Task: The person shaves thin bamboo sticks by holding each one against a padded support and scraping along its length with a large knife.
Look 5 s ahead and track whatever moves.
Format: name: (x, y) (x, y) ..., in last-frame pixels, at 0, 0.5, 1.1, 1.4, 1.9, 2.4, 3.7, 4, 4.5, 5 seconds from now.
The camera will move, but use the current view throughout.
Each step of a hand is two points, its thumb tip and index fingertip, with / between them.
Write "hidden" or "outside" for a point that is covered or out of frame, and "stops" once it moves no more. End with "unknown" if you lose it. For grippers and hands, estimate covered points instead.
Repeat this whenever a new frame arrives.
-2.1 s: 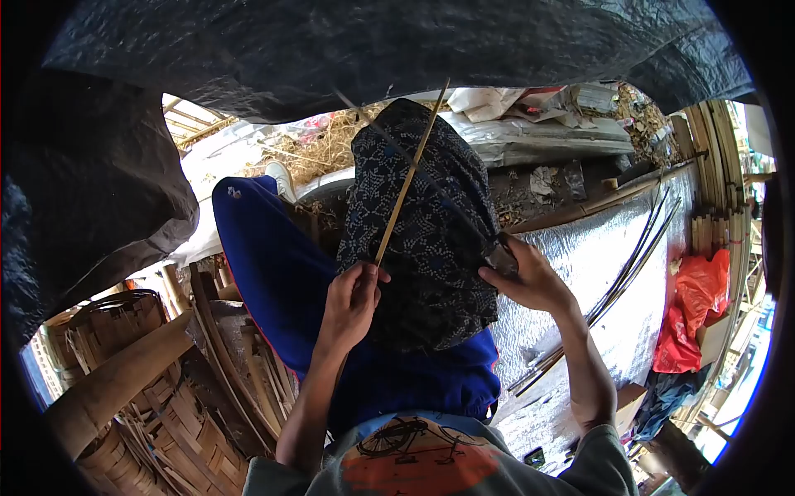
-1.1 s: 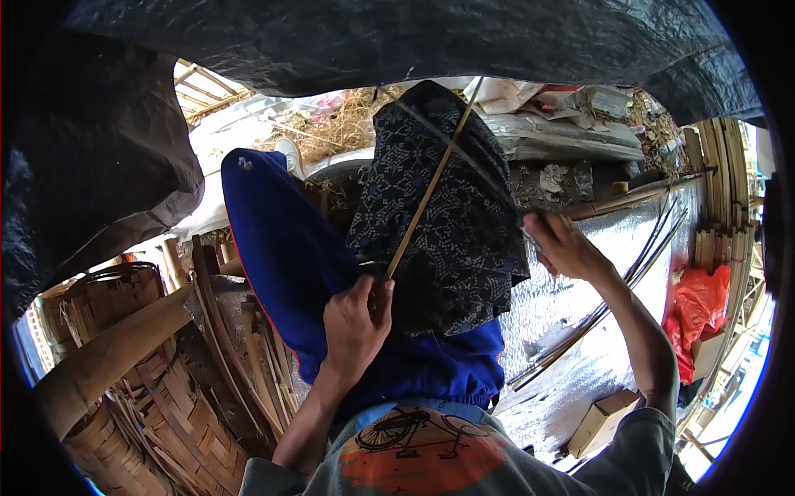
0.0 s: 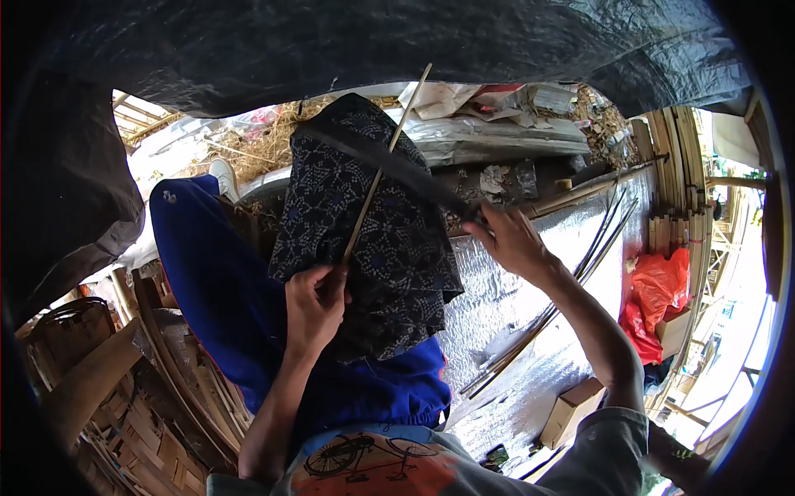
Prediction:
thin bamboo stick: (358, 228) (339, 260) (289, 289) (301, 279) (315, 230) (319, 228) (310, 231) (300, 238) (313, 231) (318, 230)
large machete-like knife: (404, 174) (381, 189) (421, 153) (430, 171) (425, 173) (449, 157) (427, 176) (424, 180) (443, 166) (434, 181)
left hand: (344, 270)/(348, 278) (321, 299)/(322, 302) (265, 325)/(252, 345) (273, 321)/(257, 346) (269, 266)/(243, 291) (272, 268)/(248, 292) (291, 243)/(266, 266) (267, 266)/(244, 287) (249, 278)/(222, 305) (253, 274)/(228, 303)
right hand: (467, 226)/(482, 216) (456, 250)/(470, 243) (471, 217)/(484, 187) (477, 243)/(480, 225) (467, 236)/(469, 230) (478, 214)/(481, 226) (465, 230)/(466, 246) (465, 245)/(461, 244) (476, 216)/(470, 237) (472, 234)/(465, 248)

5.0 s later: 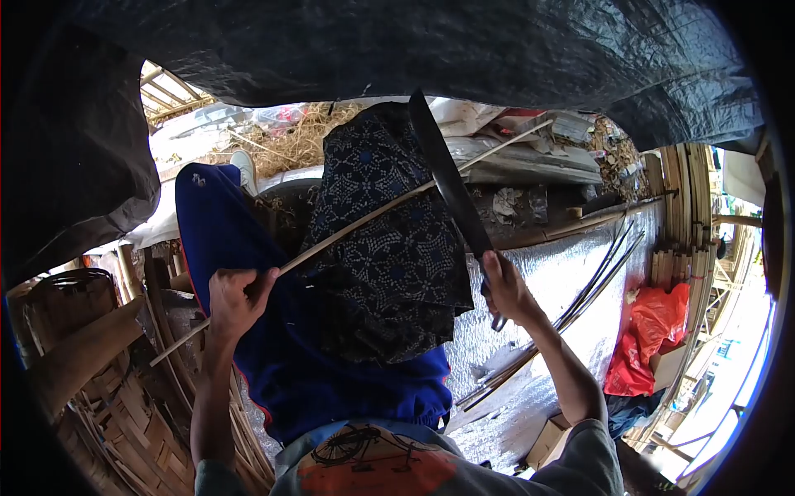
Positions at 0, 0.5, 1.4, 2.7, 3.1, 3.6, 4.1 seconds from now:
thin bamboo stick: (343, 232) (344, 230) (347, 226) (384, 176) (379, 178) (374, 182) (385, 178)
large machete-like knife: (456, 198) (479, 186) (486, 194) (498, 180) (507, 164) (475, 186) (508, 176)
left hand: (275, 267)/(246, 293) (276, 267)/(248, 293) (282, 262)/(256, 288) (312, 201)/(280, 221) stops
right hand: (487, 251)/(479, 264) (497, 232)/(484, 252) (507, 245)/(492, 270) (515, 227)/(500, 249) (524, 208)/(508, 228) (501, 232)/(485, 249) (513, 220)/(495, 238)

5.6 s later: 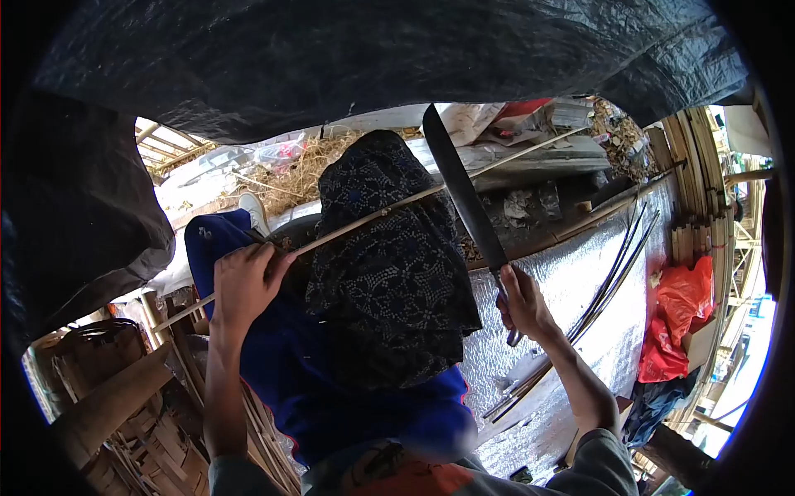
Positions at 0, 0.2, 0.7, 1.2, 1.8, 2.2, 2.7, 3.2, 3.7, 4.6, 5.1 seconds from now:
thin bamboo stick: (363, 221) (355, 223) (367, 201) (378, 196) (377, 196) (381, 196) (382, 195) (352, 213) (329, 223) (316, 226) (311, 230)
large machete-like knife: (472, 213) (464, 214) (467, 201) (498, 185) (475, 200) (503, 188) (453, 222) (447, 215) (427, 220) (388, 243) (367, 256)
left hand: (291, 250)/(266, 267) (247, 271)/(224, 293) (271, 243)/(253, 259) (276, 248)/(256, 268) (276, 245)/(255, 267) (281, 247)/(260, 269) (283, 244)/(261, 265) (266, 254)/(244, 269) (217, 285)/(204, 298) (229, 282)/(216, 299) (227, 281)/(216, 299)
right hand: (505, 264)/(495, 285) (496, 266)/(488, 285) (492, 251)/(491, 255) (520, 226)/(507, 247) (508, 243)/(501, 268) (524, 235)/(513, 256) (492, 269)/(485, 285) (484, 265)/(483, 283) (480, 317)/(470, 287) (425, 307)/(436, 299) (414, 317)/(432, 304)

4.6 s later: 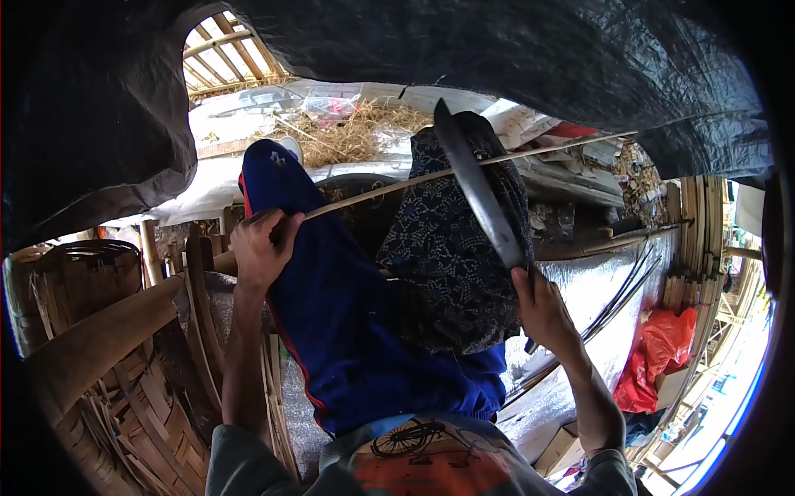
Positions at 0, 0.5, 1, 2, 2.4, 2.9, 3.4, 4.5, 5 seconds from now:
large machete-like knife: (488, 213) (468, 221) (447, 234) (438, 235) (429, 232) (429, 231) (459, 224) (419, 237) (388, 254)
left hand: (299, 216)/(277, 232) (297, 215)/(276, 233) (302, 216)/(280, 234) (304, 212)/(281, 232) (265, 233)/(260, 232) (231, 255)/(234, 264) (250, 247)/(258, 261) stops
right hand: (515, 277)/(517, 273) (508, 284)/(515, 277) (482, 293)/(489, 286) (476, 297)/(486, 288) (475, 299)/(485, 288) (474, 299)/(485, 287) (481, 288)/(495, 282) (449, 300)/(466, 289) (445, 311)/(462, 294)

